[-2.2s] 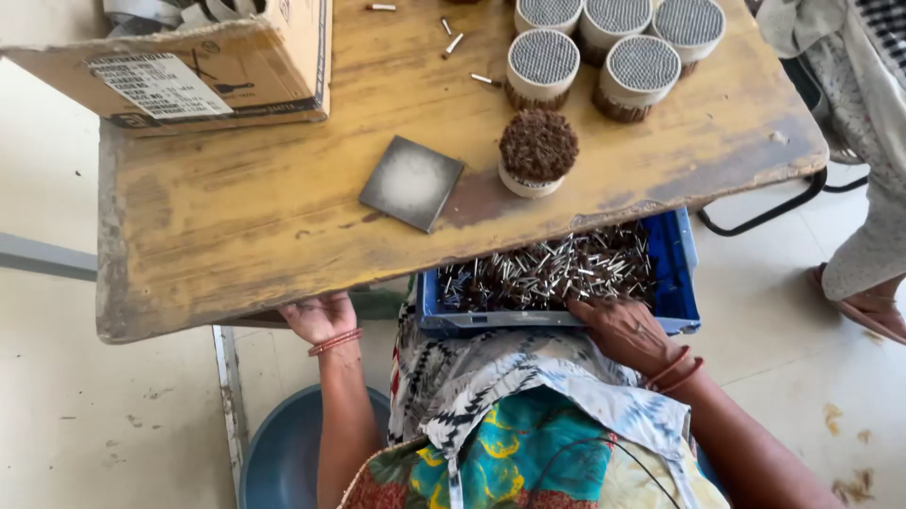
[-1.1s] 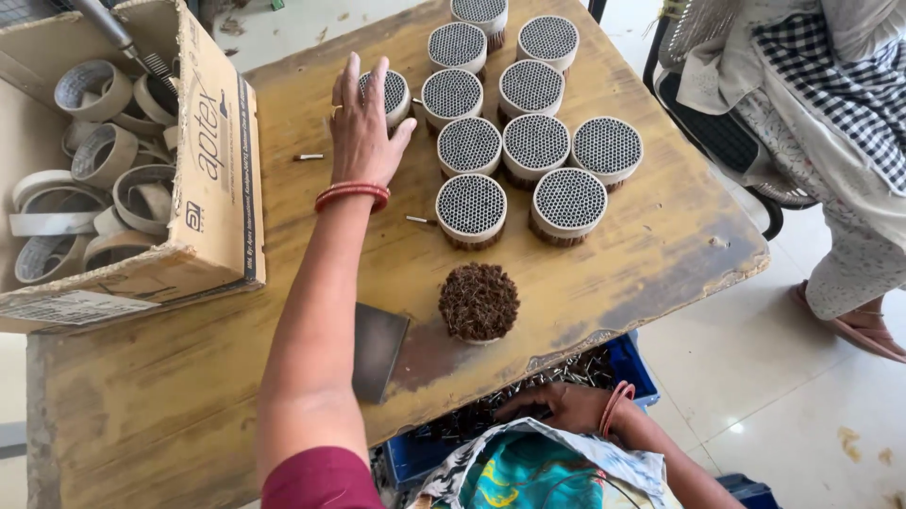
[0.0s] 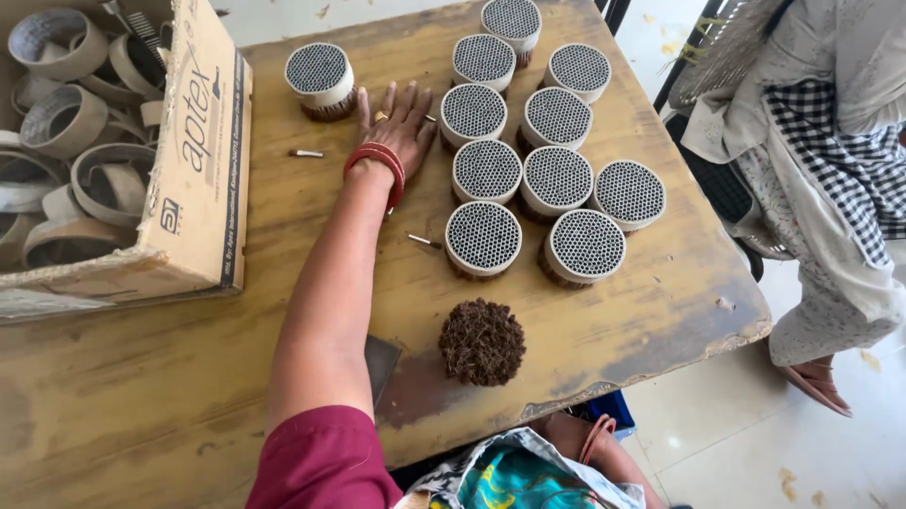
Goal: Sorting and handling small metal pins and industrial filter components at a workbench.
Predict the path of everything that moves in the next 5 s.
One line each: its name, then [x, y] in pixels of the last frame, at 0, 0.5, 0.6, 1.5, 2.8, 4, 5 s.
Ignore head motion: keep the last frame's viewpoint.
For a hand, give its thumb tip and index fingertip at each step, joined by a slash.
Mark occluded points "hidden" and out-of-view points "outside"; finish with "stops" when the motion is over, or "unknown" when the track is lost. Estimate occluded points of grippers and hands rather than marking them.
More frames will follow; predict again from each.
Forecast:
open cardboard box: [116, 156] [116, 156] [116, 156] [116, 156] [116, 156] [75, 180] [5, 241]
small bunch of metal pins with bristle tips: [383, 196] [383, 196] [383, 196] [249, 308] [165, 352] [168, 336] [168, 336]
left hand: [432, 125]/[427, 90] [343, 121]/[312, 95] [356, 125]/[319, 94] [264, 303]/[271, 292] [201, 325]/[195, 328] [168, 277]/[94, 266] [122, 277]/[28, 264]
right hand: [528, 439]/[517, 423] [508, 445]/[483, 419] [506, 443]/[482, 415] [499, 441]/[480, 411] stops

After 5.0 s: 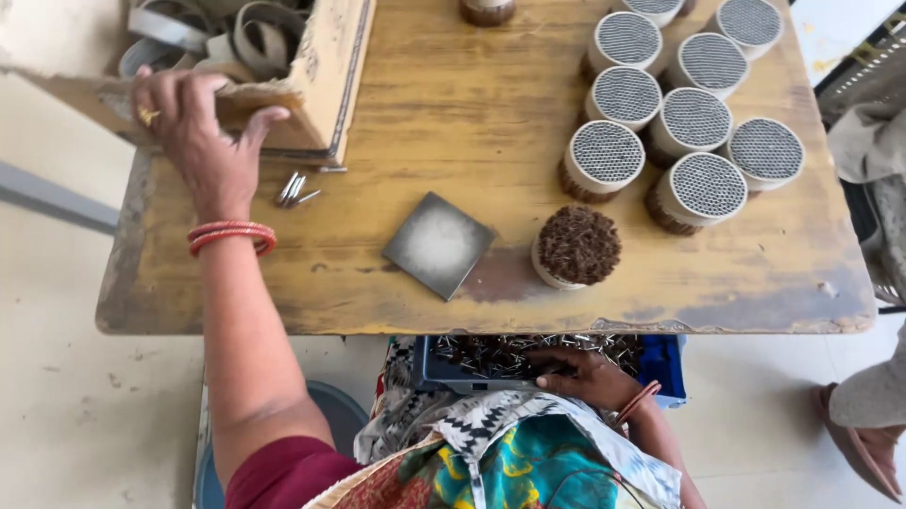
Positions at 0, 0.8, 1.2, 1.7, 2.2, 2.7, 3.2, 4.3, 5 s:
taped round bundle of metal-tipped bristles: [487, 9] outside outside outside outside outside outside stops
taped round bundle of metal-tipped bristles: [624, 44] [624, 44] [613, 34] [533, 25] [438, 29] [394, 17] [412, 17] stops
taped round bundle of metal-tipped bristles: [648, 6] [648, 6] [648, 6] [648, 6] [648, 6] [648, 6] [631, 16] [460, 13] [481, 4]
taped round bundle of metal-tipped bristles: [623, 99] [623, 99] [623, 99] [623, 99] [623, 99] [623, 99] [623, 99] [623, 99] [623, 71]
open cardboard box: [198, 71] [368, 27] stops
left hand: [285, 122]/[221, 88] [601, 25]/outside [632, 61]/[636, 41] outside [463, 4]/outside outside [700, 0]/outside [532, 8]/outside [735, 99]/[746, 83]
right hand: [539, 383]/[528, 357] [549, 386]/[535, 358] [564, 384]/[544, 355] [562, 388]/[559, 385] [568, 394]/[567, 393] [566, 393]/[568, 395] [554, 392]/[553, 390] [562, 367]/[553, 349] [564, 373]/[552, 363]

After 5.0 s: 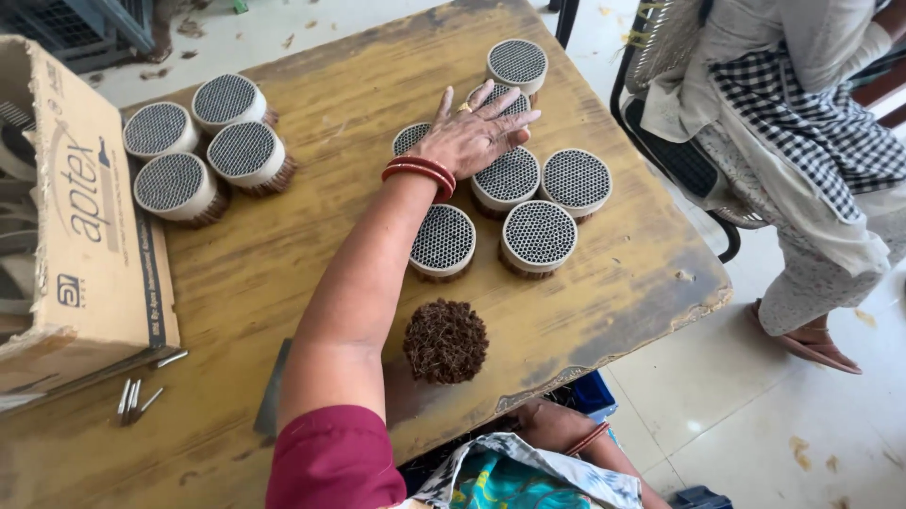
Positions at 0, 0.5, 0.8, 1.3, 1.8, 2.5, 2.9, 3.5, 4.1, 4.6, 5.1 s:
taped round bundle of metal-tipped bristles: [517, 66] [517, 66] [517, 66] [517, 66] [519, 66] [525, 55] [433, 48] [347, 55] stops
taped round bundle of metal-tipped bristles: [498, 110] [321, 81] [291, 85] [287, 74] stops
taped round bundle of metal-tipped bristles: [420, 148] [318, 140] [303, 139] stops
taped round bundle of metal-tipped bristles: [505, 178] [505, 178] [505, 178] [505, 178] [511, 167] [521, 125] [449, 113] [364, 109] stops
taped round bundle of metal-tipped bristles: [575, 184] [575, 184] [575, 184] [575, 184] [575, 184] [575, 184] [575, 184] [575, 184] [481, 64] [415, 35] [403, 48]
taped round bundle of metal-tipped bristles: [440, 240] [440, 240] [440, 240] [440, 240] [440, 240] [440, 240] [440, 240] [440, 240] [440, 240] [440, 240] [407, 232]
taped round bundle of metal-tipped bristles: [538, 238] [538, 238] [538, 238] [538, 238] [538, 238] [538, 238] [538, 238] [538, 238] [482, 127] [435, 102] [425, 103]
left hand: [525, 142]/[536, 115] [384, 74]/[350, 53] [355, 59]/[312, 48] [570, 112]/[550, 36] [587, 117]/[544, 59] [569, 93]/[572, 28] [479, 69]/[471, 36] [577, 184]/[567, 98] [549, 99]/[520, 42] [501, 56]/[450, 5] [442, 217]/[422, 187]
right hand: [507, 438]/[494, 429] [517, 437]/[517, 433] [519, 440]/[510, 433] [519, 438]/[498, 423] [518, 429]/[494, 408] [515, 433]/[495, 419] [514, 433]/[493, 418] [500, 439]/[479, 407] [510, 446]/[486, 422] [504, 441]/[487, 421] [493, 448]/[478, 421]

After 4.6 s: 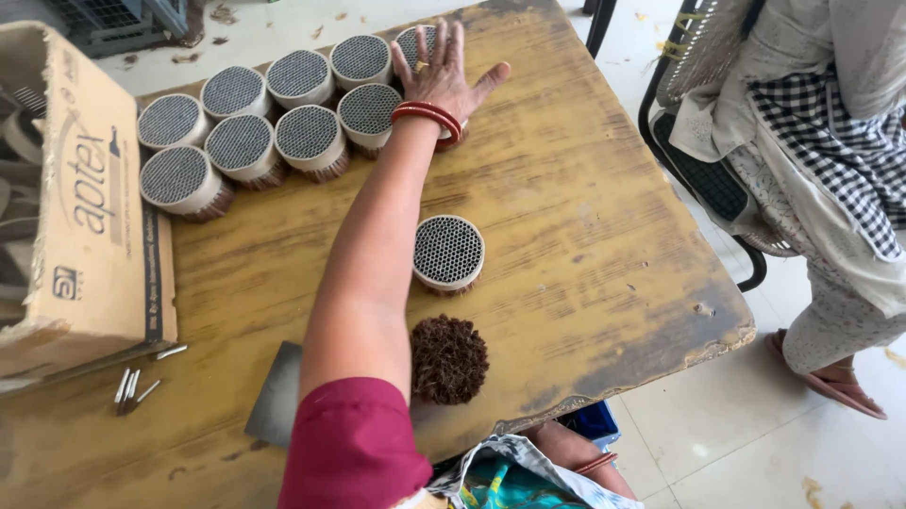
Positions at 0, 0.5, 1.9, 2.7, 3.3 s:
taped round bundle of metal-tipped bristles: [447, 254] [402, 257] [209, 255] stops
round bristle bundle with uneven metal tips: [447, 359] [447, 359] [398, 333] [474, 325] [405, 323]
left hand: [505, 77]/[456, 24] [440, 238]/[422, 206] [370, 298]/[390, 298] [449, 397]/[433, 342] [325, 365]/[319, 346]
right hand: [496, 466]/[480, 443] [484, 471]/[471, 442] [485, 504]/[466, 478] [499, 301]/[461, 294] [377, 341]/[371, 311]

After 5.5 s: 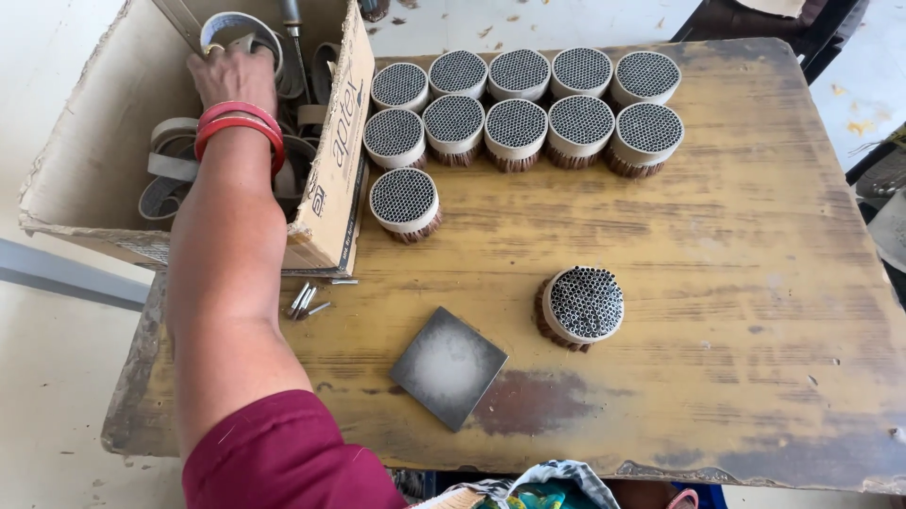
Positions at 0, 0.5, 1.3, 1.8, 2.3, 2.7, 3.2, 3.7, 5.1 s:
beige cardboard ring: [241, 45] [199, 19] [443, 284] stops
whitish cardboard ring: hidden hidden hidden hidden [173, 173] [129, 89] [285, 170] [404, 272] [402, 275]
beige cardboard ring: hidden hidden hidden hidden [166, 138] [83, 90] [338, 197] [393, 254] [593, 387]
left hand: [250, 77]/[251, 69] [229, 12]/[182, 8] [432, 301]/[435, 245] [186, 136]/[176, 116] [182, 149]/[154, 132] [91, 80]/[95, 77] [315, 244]/[299, 225] [420, 311]/[406, 292] [613, 426]/[608, 348]

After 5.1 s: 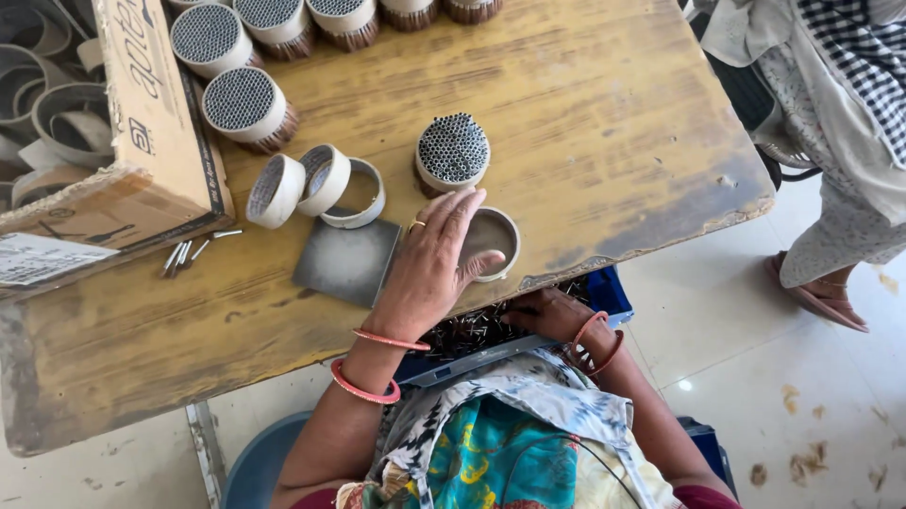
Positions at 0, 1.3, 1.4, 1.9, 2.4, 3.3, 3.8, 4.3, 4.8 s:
blue plastic crate of metal pins: [503, 325] [503, 325] [503, 325] [506, 318] [536, 311] [513, 331] [505, 346] [505, 346] [510, 335]
left hand: [504, 264]/[481, 194] [411, 293]/[385, 252] [468, 327]/[467, 301] [521, 290]/[508, 269] [530, 300]/[517, 254] [509, 354]/[484, 277] [519, 358]/[522, 320] [500, 285]/[508, 283] [516, 340]/[501, 311]
right hand: [508, 321]/[503, 310] [504, 322]/[500, 307] [505, 324]/[503, 308] [519, 354]/[514, 347] [528, 366]/[526, 358] [532, 420]/[529, 412] [524, 346]/[526, 318] [507, 361]/[505, 341] [504, 411]/[500, 406]

